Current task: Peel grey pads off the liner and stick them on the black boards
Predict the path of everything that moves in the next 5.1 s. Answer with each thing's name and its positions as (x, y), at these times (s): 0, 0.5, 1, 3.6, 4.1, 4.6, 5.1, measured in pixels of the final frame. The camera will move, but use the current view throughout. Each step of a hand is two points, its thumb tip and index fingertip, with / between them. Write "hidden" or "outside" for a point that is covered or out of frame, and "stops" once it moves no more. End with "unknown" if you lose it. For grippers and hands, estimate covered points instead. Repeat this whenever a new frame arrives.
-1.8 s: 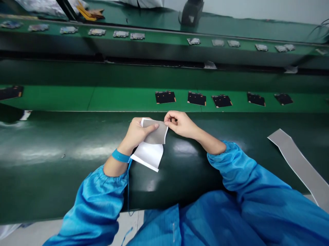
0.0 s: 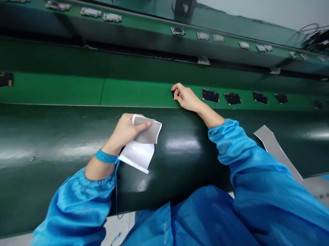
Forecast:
white liner sheet with grey pads: (143, 141) (139, 142) (148, 145) hidden (143, 145) (144, 155) (146, 157)
right hand: (177, 98)/(171, 92) (182, 99)/(176, 92) (190, 99)/(193, 87) (157, 110)/(157, 113) (159, 112)/(160, 115) (99, 87)/(104, 87) (102, 95)/(97, 99)

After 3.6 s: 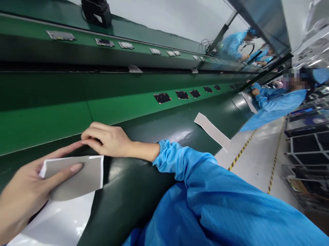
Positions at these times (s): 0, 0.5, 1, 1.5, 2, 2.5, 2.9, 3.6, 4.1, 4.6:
white liner sheet with grey pads: hidden (71, 196) (67, 214) (72, 214) (72, 213) (72, 211) (57, 189) (56, 191) stops
right hand: (81, 140)/(86, 143) (85, 142)/(89, 144) outside outside outside (2, 141)/(3, 148) (9, 134)/(12, 126) (61, 151)/(73, 152) (68, 147)/(71, 147) (67, 153)/(60, 154)

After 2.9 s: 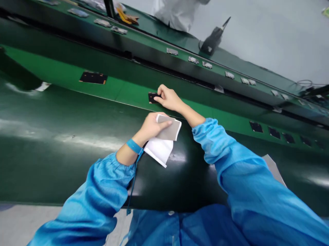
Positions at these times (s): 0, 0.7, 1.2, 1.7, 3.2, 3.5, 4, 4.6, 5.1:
white liner sheet with grey pads: (164, 138) (162, 139) (161, 140) (162, 139) (163, 145) stops
right hand: (155, 100)/(158, 97) (175, 120)/(178, 124) (175, 120)/(175, 120) (175, 123)/(174, 121) (129, 96)/(129, 89) (136, 97)/(133, 90) (142, 99)/(140, 92) (150, 101)/(148, 95) (156, 103)/(153, 98)

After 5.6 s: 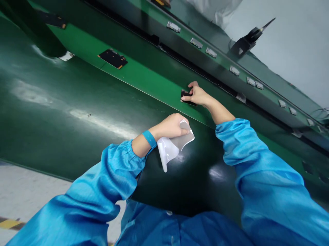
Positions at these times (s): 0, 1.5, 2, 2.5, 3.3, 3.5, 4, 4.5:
white liner sheet with grey pads: (176, 143) hidden (178, 146) (175, 143) (176, 136) (191, 152) (199, 158) (207, 162)
right hand: (182, 99)/(188, 88) (122, 69)/(124, 68) (128, 73)/(129, 70) (135, 78)/(141, 74) outside/(290, 227) (265, 210)/(250, 197) (211, 142)/(208, 141) (219, 149)/(214, 147)

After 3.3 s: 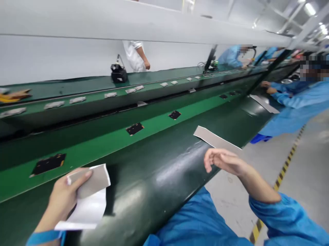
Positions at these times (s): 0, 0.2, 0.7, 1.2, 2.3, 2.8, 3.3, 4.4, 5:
white liner sheet with grey pads: (91, 195) (117, 190) (134, 182) (137, 180) (136, 187) (135, 186) (136, 187) (136, 189) (123, 195)
left hand: (99, 167)/(93, 175) (121, 163)/(115, 166) (134, 162)/(131, 163) (134, 162)/(133, 165) (138, 164)/(137, 169) (137, 164)/(136, 168) (137, 163)/(137, 167) (137, 165)/(137, 168) (124, 169)/(124, 173)
right hand: (214, 154)/(203, 161) (185, 168)/(182, 166) (135, 160)/(134, 161) (139, 160)/(139, 161) (141, 159)/(140, 159) (140, 162)/(136, 160) (141, 162)/(137, 158) (140, 162)/(134, 156) (140, 147)/(138, 139)

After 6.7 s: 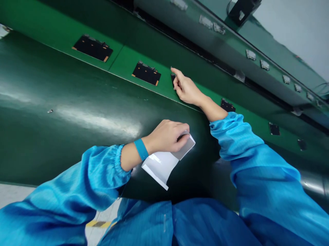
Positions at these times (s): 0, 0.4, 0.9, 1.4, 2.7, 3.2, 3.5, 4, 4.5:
white liner sheet with grey pads: (170, 156) (169, 157) (169, 159) (168, 159) (172, 142) (177, 141) (178, 141) (179, 142) (178, 149)
left hand: (187, 135)/(185, 137) (187, 136)/(185, 138) (187, 137)/(185, 139) (187, 137)/(185, 139) (183, 118)/(178, 122) (186, 117)/(178, 125) (186, 117)/(176, 126) (185, 118)/(176, 126) (185, 122)/(176, 130)
right hand: (171, 86)/(168, 71) (176, 89)/(179, 68) (149, 82)/(152, 82) (156, 88)/(159, 86) (180, 103)/(183, 107) (187, 117)/(187, 120) (188, 116)/(187, 121) (187, 119)/(182, 117) (171, 87)/(170, 79)

